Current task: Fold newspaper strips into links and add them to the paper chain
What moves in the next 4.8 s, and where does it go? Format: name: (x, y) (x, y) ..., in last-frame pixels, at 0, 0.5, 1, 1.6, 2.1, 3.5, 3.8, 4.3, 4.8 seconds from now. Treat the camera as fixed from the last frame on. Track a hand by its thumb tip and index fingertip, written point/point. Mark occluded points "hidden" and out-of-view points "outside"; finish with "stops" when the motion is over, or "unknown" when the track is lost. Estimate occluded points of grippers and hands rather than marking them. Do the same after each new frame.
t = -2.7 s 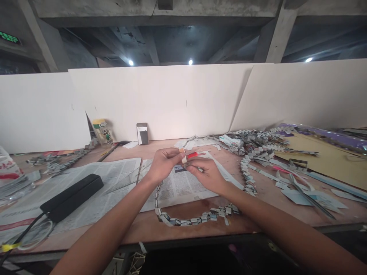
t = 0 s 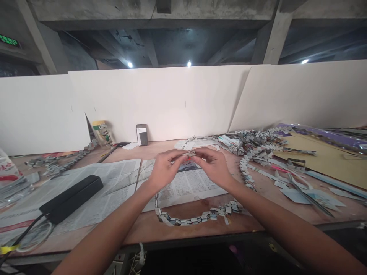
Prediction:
folded newspaper strip link: (190, 154) (190, 156) (186, 157) (187, 159) (188, 159) (187, 155) (187, 154) (184, 161) (188, 160)
left hand: (187, 156)/(191, 155) (189, 158)/(193, 158) (188, 159)/(189, 161) (192, 163)/(194, 156) (192, 162)/(195, 155) (187, 158)/(188, 153) (186, 158)/(188, 152) (182, 162)/(184, 153) (163, 170)/(164, 170)
right hand: (193, 157)/(192, 153) (192, 158)/(190, 156) (191, 159)/(190, 163) (193, 156)/(196, 168) (193, 156)/(197, 168) (191, 157)/(191, 161) (191, 160)/(192, 153) (186, 163)/(184, 160) (188, 161)/(187, 161)

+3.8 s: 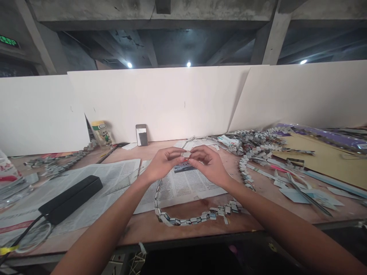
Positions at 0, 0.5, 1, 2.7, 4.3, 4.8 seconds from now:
folded newspaper strip link: (186, 154) (184, 161) (187, 160) (189, 158) (192, 148) (188, 154)
long zigzag newspaper chain: (212, 214) (212, 214) (212, 218) (206, 224) (176, 173) (175, 178)
left hand: (186, 158)/(187, 152) (182, 163)/(184, 153) (163, 170)/(163, 170) (183, 148)/(188, 146) (183, 141)/(182, 148) (180, 149)/(186, 156)
right hand: (190, 160)/(191, 153) (186, 163)/(183, 160) (187, 161)/(187, 161) (186, 161)/(187, 167) (196, 148)/(197, 147) (193, 158)/(187, 152)

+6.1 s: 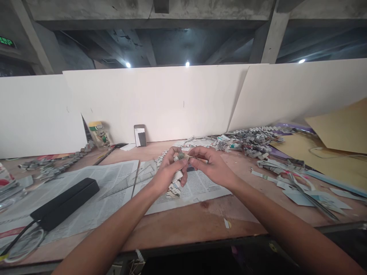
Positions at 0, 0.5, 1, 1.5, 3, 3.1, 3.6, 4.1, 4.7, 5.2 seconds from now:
long zigzag newspaper chain: (175, 182) (177, 184) (180, 177) (182, 167) (186, 169) (186, 169) (181, 168) (183, 171) stops
left hand: (187, 158)/(183, 155) (185, 159)/(185, 159) (188, 160)/(186, 161) (185, 161)/(186, 160) (187, 163)/(189, 161) (188, 160)/(188, 161) (183, 151)/(181, 155) (181, 151)/(184, 154) (184, 152)/(183, 159) (181, 150)/(183, 154)
right hand: (190, 159)/(189, 159) (187, 158)/(191, 167) (189, 164)/(192, 170) (189, 163)/(187, 164) stops

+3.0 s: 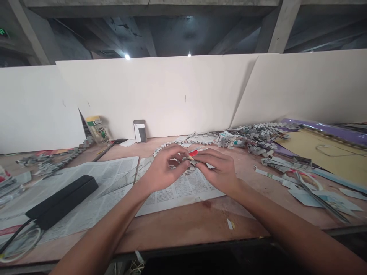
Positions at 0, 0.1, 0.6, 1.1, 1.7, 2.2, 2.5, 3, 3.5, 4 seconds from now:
left hand: (189, 162)/(191, 160) (191, 159)/(190, 160) (185, 150)/(183, 153) (183, 149)/(186, 152) (186, 150)/(184, 157) (183, 148)/(185, 152) (185, 150)/(186, 152) (187, 153)/(187, 151) stops

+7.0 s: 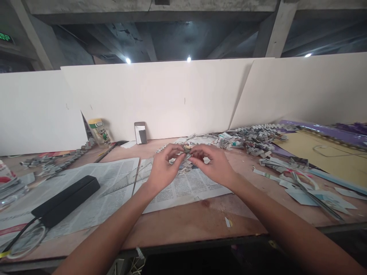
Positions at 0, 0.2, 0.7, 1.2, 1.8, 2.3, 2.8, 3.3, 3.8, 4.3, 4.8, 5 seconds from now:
right hand: (191, 159)/(189, 155) (191, 159)/(190, 155) (189, 163)/(188, 161) (188, 165)/(187, 163) (191, 158)/(187, 159) (189, 155)/(189, 159) (188, 157)/(189, 161) (189, 157)/(189, 162) (188, 158)/(188, 162) (188, 156)/(188, 159) (190, 154)/(188, 154) (193, 153)/(189, 151)

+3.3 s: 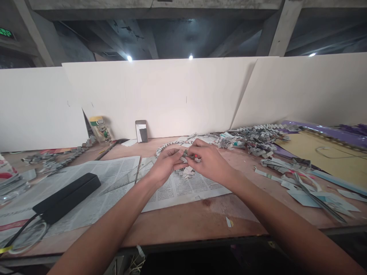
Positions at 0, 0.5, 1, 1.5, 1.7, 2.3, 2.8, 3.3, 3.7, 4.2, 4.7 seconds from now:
long zigzag newspaper chain: (187, 171) (186, 171) (186, 168) (186, 165) (185, 162) (184, 162) (181, 163) (182, 164) (186, 159) (186, 160) (187, 165)
left hand: (186, 150)/(189, 154) (185, 150)/(189, 155) (187, 151)/(187, 153) (186, 153)/(183, 149) (185, 151)/(183, 144) (189, 157)/(189, 144) (188, 153)/(188, 142) (191, 155)/(189, 143) (183, 161)/(188, 154) (183, 162)/(191, 158) (187, 170)/(195, 157)
right hand: (190, 157)/(191, 162) (189, 157)/(189, 161) (190, 155)/(190, 158) (192, 153)/(189, 153) (194, 153)/(191, 151) (191, 154)/(193, 155) (192, 158)/(186, 148) (193, 156)/(190, 151) (196, 159)/(193, 155) (195, 162)/(192, 158) (200, 168)/(205, 173)

